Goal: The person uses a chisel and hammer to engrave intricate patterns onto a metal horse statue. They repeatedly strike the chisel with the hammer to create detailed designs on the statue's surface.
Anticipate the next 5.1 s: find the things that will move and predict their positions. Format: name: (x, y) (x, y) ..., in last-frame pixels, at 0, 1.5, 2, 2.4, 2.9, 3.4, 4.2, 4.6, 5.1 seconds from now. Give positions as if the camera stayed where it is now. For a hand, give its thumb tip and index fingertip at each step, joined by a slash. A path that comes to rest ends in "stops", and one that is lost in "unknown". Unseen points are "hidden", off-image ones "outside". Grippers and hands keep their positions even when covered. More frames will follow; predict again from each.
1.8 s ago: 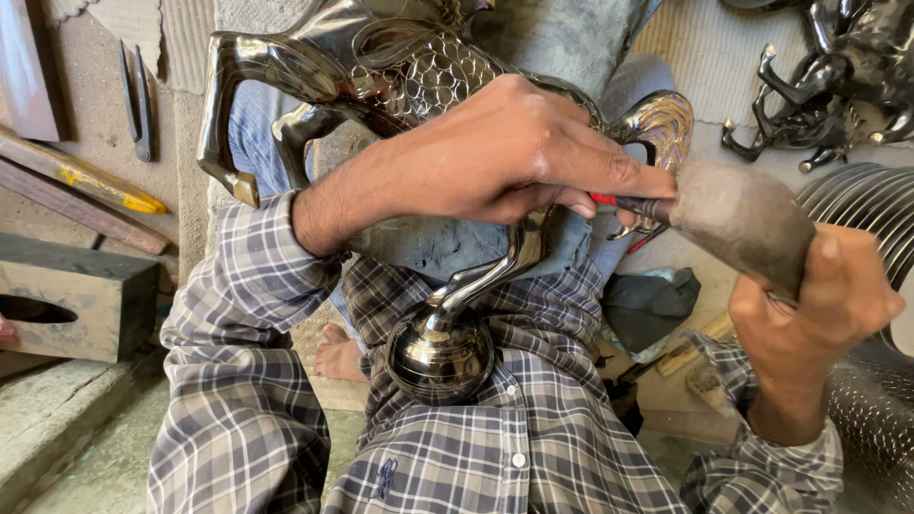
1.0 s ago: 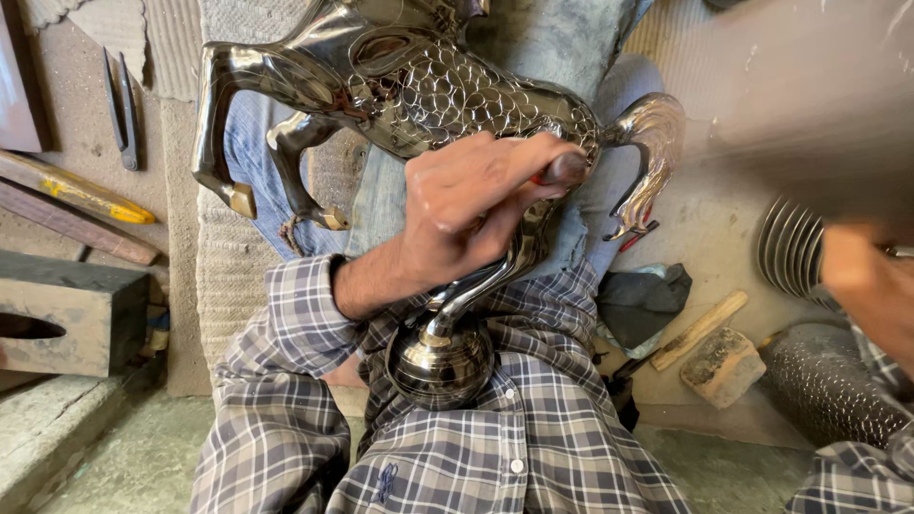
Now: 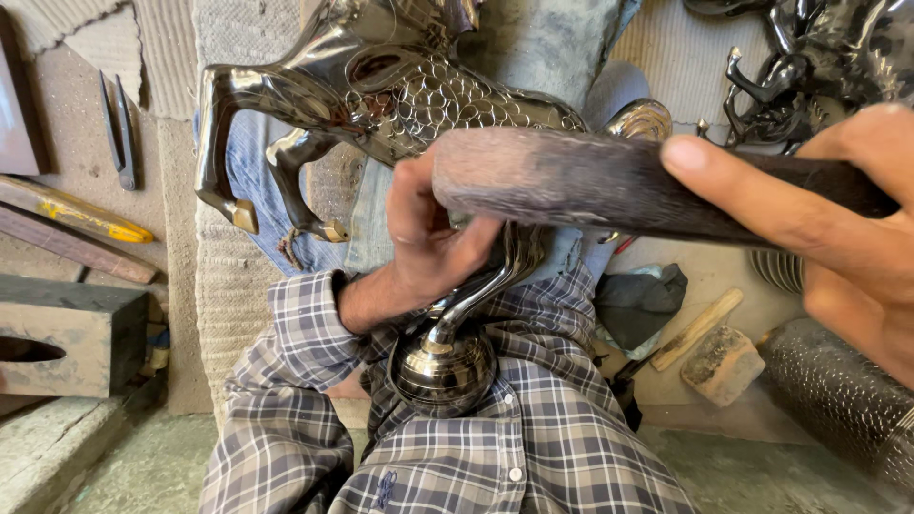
red-banded metal chisel: hidden (615, 238) (597, 253) (550, 158) (586, 173) (526, 149) (600, 185) (615, 209) (603, 244)
dark wooden mallet stick: (650, 186) (794, 356) (700, 310) (738, 232) (708, 190) (759, 160) (755, 171) (684, 235) (674, 259)
left hand: (504, 202)/(468, 149) (579, 242)/(659, 232) (555, 230)/(635, 248) (550, 192)/(560, 134) (557, 198)/(593, 145) (529, 189)/(528, 117) (573, 204)/(624, 155) (552, 213)/(658, 181) (540, 230)/(642, 228)
right hand: (784, 231)/(721, 176) (717, 282)/(825, 308) (675, 272)/(700, 262) (668, 261)/(770, 246) (713, 229)/(782, 201) (749, 228)/(820, 181) (717, 235)/(762, 178) (660, 280)/(713, 227) (645, 288)/(710, 268)

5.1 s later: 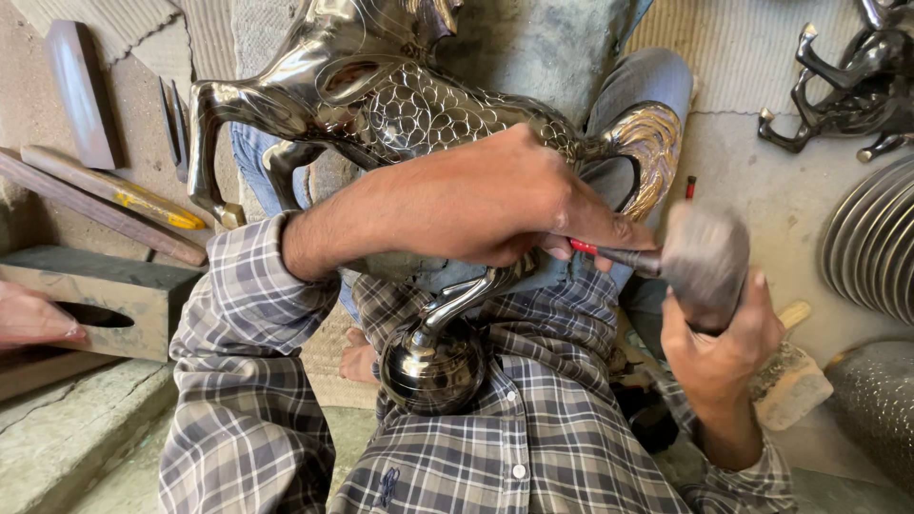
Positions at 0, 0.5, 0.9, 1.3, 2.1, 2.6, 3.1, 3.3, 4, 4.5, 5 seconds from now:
red-banded metal chisel: (607, 254) (579, 181) (576, 179) (560, 206) (506, 185) (493, 196) (582, 191) (599, 184) (546, 170) (489, 191) (494, 208)
dark wooden mallet stick: (706, 268) (795, 215) (882, 283) (716, 203) (703, 114) (644, 131) (714, 171) (765, 175) (725, 126) (680, 127) (644, 211)
left hand: (542, 236)/(650, 240) (555, 213)/(589, 148) (556, 213)/(585, 140) (538, 218)/(584, 168) (523, 206)/(499, 161) (516, 209)/(474, 179) (569, 211)/(599, 155) (570, 205)/(615, 159) (540, 190)/(554, 138) (517, 215)/(490, 183) (503, 241)/(463, 204)
right hand: (675, 298)/(742, 283) (758, 257)/(861, 221) (817, 270)/(866, 265) (802, 242)/(822, 210) (834, 190)/(755, 128) (833, 183)/(731, 114) (782, 231)/(802, 154) (764, 242)/(848, 175) (792, 216)/(810, 109) (806, 223)/(750, 149) (798, 231)/(672, 195)

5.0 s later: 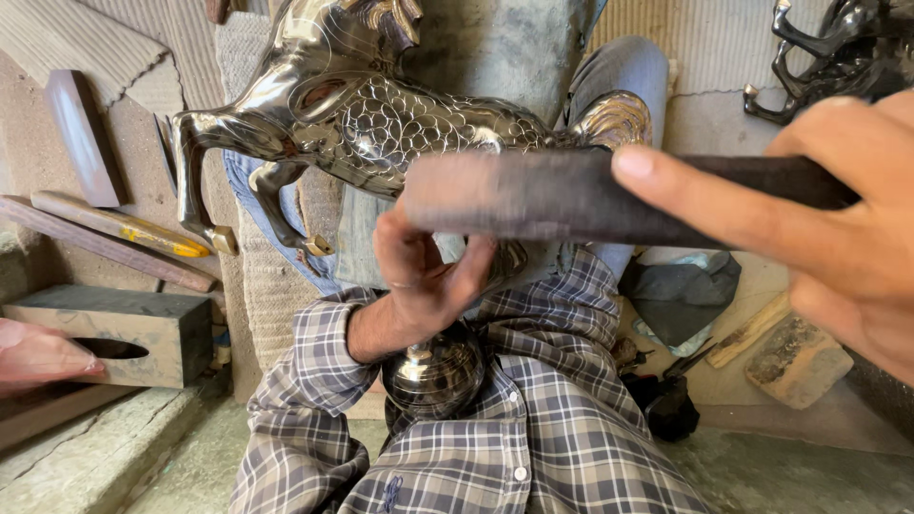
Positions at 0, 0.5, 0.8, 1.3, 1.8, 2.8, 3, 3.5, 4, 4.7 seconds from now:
red-banded metal chisel: (470, 208) (476, 224) (482, 215) (493, 198) (512, 245) (544, 325) (591, 336) (587, 239) (577, 247) (582, 248)
dark wooden mallet stick: (621, 197) (686, 130) (651, 239) (737, 200) (667, 215) (650, 286) hidden hidden hidden hidden
left hand: (487, 239)/(441, 207) (501, 221)/(473, 198) (516, 235)/(505, 206) (504, 224)/(507, 203) outside/(356, 511) (516, 321)/(552, 311) (539, 352)/(543, 337) (466, 255)/(464, 242) stops
right hand: (776, 203)/(645, 179) (795, 228)/(748, 158) (769, 273)/(715, 220) (782, 249)/(815, 191) (626, 242)/(682, 177) (648, 278)/(669, 259) (556, 351)/(541, 342) (556, 237)/(607, 202) (532, 232)/(554, 224) (521, 238)/(534, 242)

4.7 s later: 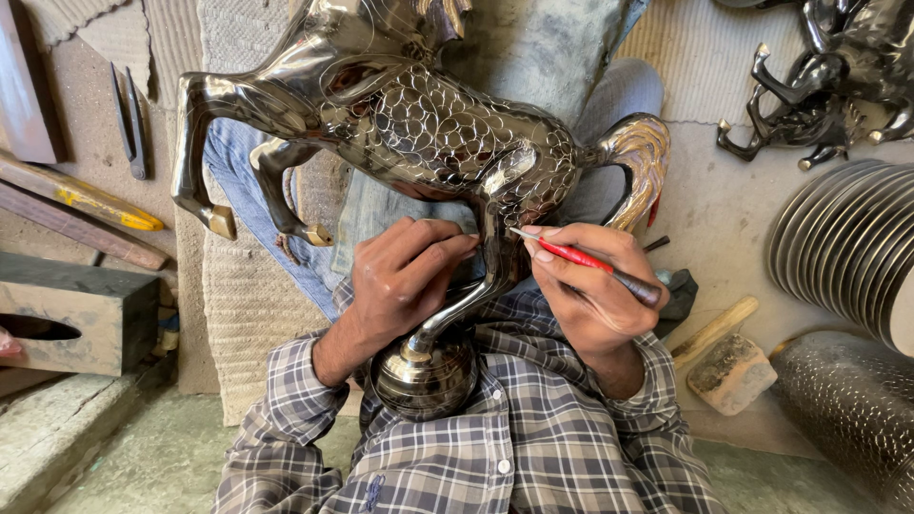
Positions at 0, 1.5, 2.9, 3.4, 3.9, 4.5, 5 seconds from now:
red-banded metal chisel: (586, 261) (600, 303) (531, 150) (531, 216) (513, 234) (514, 251) (538, 241)
dark wooden mallet stick: hidden hidden (674, 259) (750, 272) (779, 265) (628, 222) (700, 206)
left hand: (461, 252)/(469, 238) (465, 282)/(461, 265) (536, 199)/(539, 112) (531, 258)/(537, 180) (515, 256)/(517, 203) (513, 261)/(531, 220) (522, 257)/(546, 213)
right hand: (524, 246)/(540, 251) (542, 294)/(559, 298) (630, 261)/(647, 236) (668, 299)/(738, 252) (685, 279)/(776, 231) (710, 278)/(715, 223) (697, 282)/(752, 192)

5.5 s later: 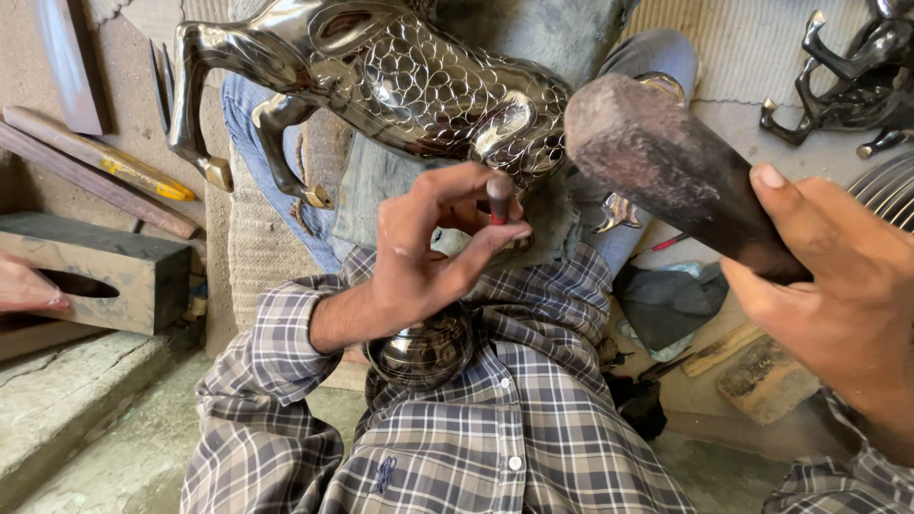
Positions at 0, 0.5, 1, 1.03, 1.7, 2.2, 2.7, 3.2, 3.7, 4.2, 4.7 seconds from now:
red-banded metal chisel: (498, 204) (492, 226) (522, 219) (525, 218) (601, 240) (595, 245) (597, 243) (589, 231) (599, 262) (587, 288) (582, 294)
dark wooden mallet stick: (685, 178) (644, 187) (663, 203) (679, 197) (793, 286) (680, 260) (805, 313) (785, 254) (740, 296) (710, 369) (649, 330)
left hand: (516, 224)/(495, 178) (509, 238)/(486, 205) (522, 229)/(536, 189) (524, 228)/(541, 186) (562, 247)/(642, 218) (556, 255)/(641, 226) (545, 248)/(632, 214) (552, 253)/(625, 209) (559, 267)/(643, 252) (545, 284)/(621, 307) (554, 292)/(612, 309)
right hand: (744, 245)/(765, 160) (757, 260)/(727, 201) (750, 267)/(728, 172) (748, 263)/(749, 166) (681, 295)/(820, 269) (664, 301)/(720, 273) (705, 298)/(858, 293) (678, 290)/(782, 250) (646, 300)/(743, 287) (642, 304)/(666, 310) (626, 307)/(659, 329)

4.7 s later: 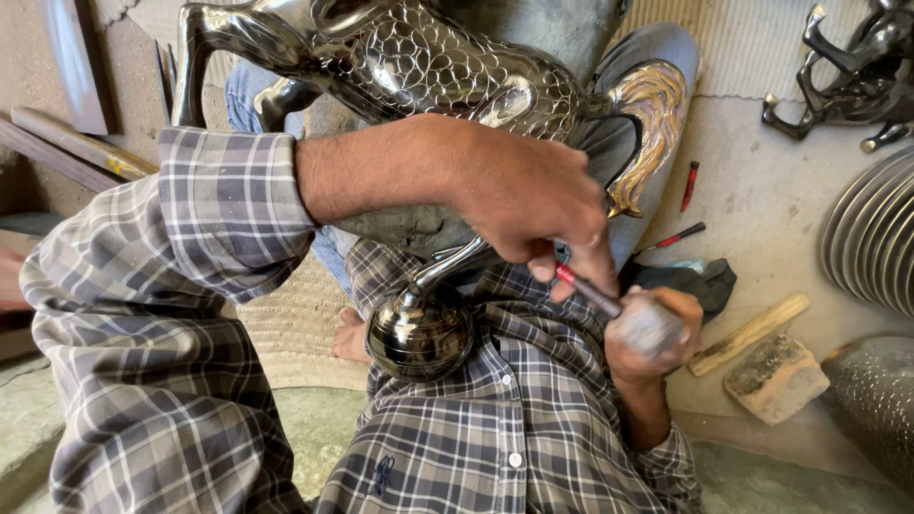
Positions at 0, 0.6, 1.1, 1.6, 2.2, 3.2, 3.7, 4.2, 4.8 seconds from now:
red-banded metal chisel: (583, 288) (592, 284) (597, 263) (608, 236) (570, 195) (596, 284) (614, 267) (601, 276) (617, 229)
dark wooden mallet stick: (651, 328) (705, 370) (675, 302) (748, 268) (726, 204) (747, 377) (698, 317) (683, 329) (785, 308)
left hand: (555, 286)/(614, 303) (552, 276)/(617, 307) (562, 272)/(640, 274) (564, 236)/(626, 222) (554, 216)/(588, 155) (559, 270)/(634, 303) (573, 264)/(638, 282) (567, 273)/(614, 310) (550, 208)/(634, 206)
right hand: (627, 305)/(662, 327) (647, 286)/(670, 301) (642, 289)/(685, 301) (682, 276)/(764, 282) (754, 259)/(804, 194) (674, 292)/(694, 304) (670, 282)/(711, 320) (666, 288)/(703, 324) (712, 273)/(784, 258)

